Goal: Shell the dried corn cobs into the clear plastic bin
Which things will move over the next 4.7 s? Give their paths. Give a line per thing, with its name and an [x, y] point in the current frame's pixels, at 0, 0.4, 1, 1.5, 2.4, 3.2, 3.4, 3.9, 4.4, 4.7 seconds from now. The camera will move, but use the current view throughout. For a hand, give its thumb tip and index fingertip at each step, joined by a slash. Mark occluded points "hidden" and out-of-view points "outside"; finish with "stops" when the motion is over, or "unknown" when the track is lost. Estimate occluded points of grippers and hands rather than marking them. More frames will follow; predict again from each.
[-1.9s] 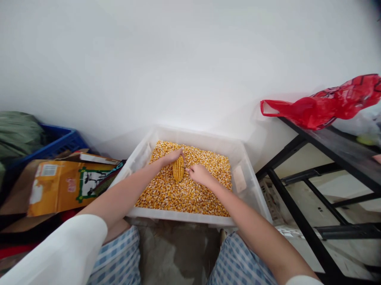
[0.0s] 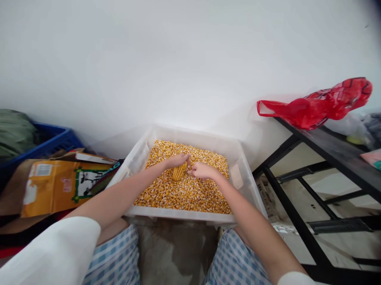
small metal shelling tool: [189, 169] [187, 168] [189, 169] [190, 169] [184, 171] [184, 171] [184, 171] [185, 172] [183, 172] [182, 174]
left hand: [190, 155]/[189, 165] [182, 150]/[183, 160] [191, 154]/[188, 164] [190, 153]/[188, 164] [179, 147]/[180, 158] [179, 148]/[180, 158] [179, 147]/[180, 158] [180, 149]/[181, 158] [185, 158]/[182, 161] [184, 159]/[180, 161]
right hand: [189, 175]/[194, 180] [187, 169]/[192, 174] [187, 172]/[194, 177] [188, 173]/[194, 178] [185, 171]/[189, 176] [184, 172]/[188, 177] [184, 172]/[188, 177] [184, 172]/[188, 177] [183, 173]/[186, 178] [182, 173]/[184, 177]

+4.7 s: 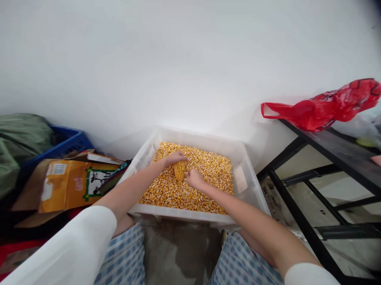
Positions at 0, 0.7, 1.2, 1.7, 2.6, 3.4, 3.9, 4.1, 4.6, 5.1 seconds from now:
small metal shelling tool: [186, 174] [188, 172] [190, 171] [188, 169] hidden [190, 167] [187, 171] [184, 173] [188, 169] [186, 168]
left hand: [188, 159]/[185, 162] [193, 160]/[192, 165] [188, 156]/[186, 161] [186, 155]/[183, 160] [198, 159]/[195, 168] [182, 149]/[184, 160] [184, 158]/[184, 157] [183, 159]/[185, 157] [185, 158]/[187, 158] [181, 157]/[182, 160]
right hand: [186, 173]/[188, 178] [191, 174]/[194, 176] [188, 174]/[193, 177] [187, 171]/[193, 175] [193, 179]/[197, 181] [189, 172]/[194, 176] [185, 171]/[192, 178] [182, 174]/[185, 178] [185, 173]/[193, 177] [183, 171]/[191, 175]

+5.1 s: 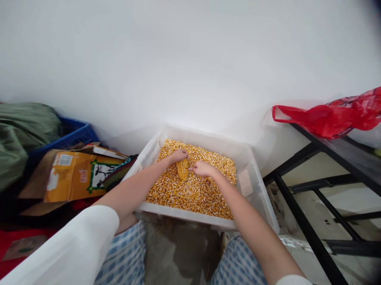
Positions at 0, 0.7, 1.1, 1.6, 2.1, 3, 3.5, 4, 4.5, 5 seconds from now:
dried yellow corn cob: [182, 168] [184, 170] [187, 173] [183, 169] [189, 174] [182, 167] [182, 167] [181, 167] [181, 168] [186, 172]
left hand: [186, 156]/[186, 159] [192, 153]/[188, 159] [202, 157]/[198, 161] [189, 155]/[188, 160] [204, 159]/[200, 166] [190, 150]/[188, 159] [188, 149]/[186, 158] [187, 149]/[185, 158] [187, 149]/[185, 158] [201, 154]/[195, 162]
right hand: [188, 170]/[195, 175] [190, 172]/[193, 173] [195, 174]/[197, 175] [190, 173]/[194, 175] [198, 177]/[204, 179] [192, 172]/[199, 176] [191, 172]/[197, 175] [190, 171]/[195, 173] [190, 172]/[193, 174] [193, 173]/[200, 178]

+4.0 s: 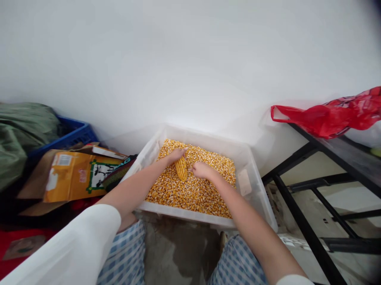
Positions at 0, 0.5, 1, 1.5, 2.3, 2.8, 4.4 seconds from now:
dried yellow corn cob: [181, 167] [181, 167] [186, 172] [188, 172] [184, 169] [183, 170] [188, 174]
small metal shelling tool: [191, 169] [189, 170] [195, 168] [197, 170] [193, 167] [192, 166] [199, 166]
left hand: [186, 148]/[184, 157] [187, 149]/[185, 158] [200, 154]/[194, 162] [202, 154]/[196, 164] [192, 149]/[190, 159] [193, 149]/[189, 159] [203, 157]/[197, 165]
right hand: [190, 170]/[194, 173] [190, 171]/[193, 174] [193, 173]/[199, 177] [194, 176]/[200, 179] [191, 173]/[196, 177] [191, 168]/[197, 172] [197, 172]/[201, 175]

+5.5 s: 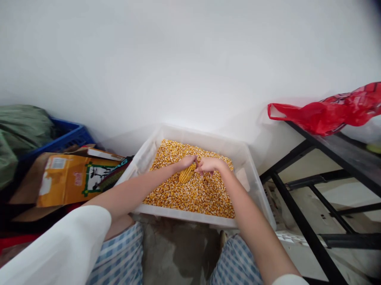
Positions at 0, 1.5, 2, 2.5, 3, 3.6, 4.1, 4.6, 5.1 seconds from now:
dried yellow corn cob: [187, 173] [186, 171] [188, 176] [182, 169] stops
small metal shelling tool: [197, 166] [197, 163] [200, 167] [194, 168] [191, 170] [190, 171] [189, 172] [188, 175] hidden
left hand: [197, 155]/[197, 165] [194, 151]/[196, 163] [201, 158]/[201, 170] [192, 155]/[187, 161] [190, 160]/[190, 159] [188, 162]/[184, 160] stops
right hand: [195, 173]/[202, 176] [195, 168]/[201, 172] [199, 177]/[203, 179] [193, 173]/[198, 176] [191, 175]/[194, 177] [191, 176]/[193, 177] [189, 176]/[193, 177] [189, 180]/[190, 180] [189, 185]/[188, 183]

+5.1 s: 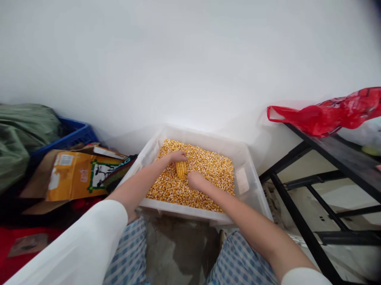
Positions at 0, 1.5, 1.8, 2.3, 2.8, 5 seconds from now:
small metal shelling tool: hidden [192, 169] [191, 171] [192, 169] [193, 169] [201, 158]
left hand: [188, 161]/[186, 160] [190, 158]/[186, 161] [190, 158]/[187, 161] [192, 159]/[189, 162] [189, 158]/[185, 161] [186, 175]/[189, 169]
right hand: [190, 184]/[189, 182] [193, 174]/[195, 176] [191, 176]/[193, 176] [192, 174]/[195, 175] [191, 173]/[196, 177] [198, 157]/[201, 163]

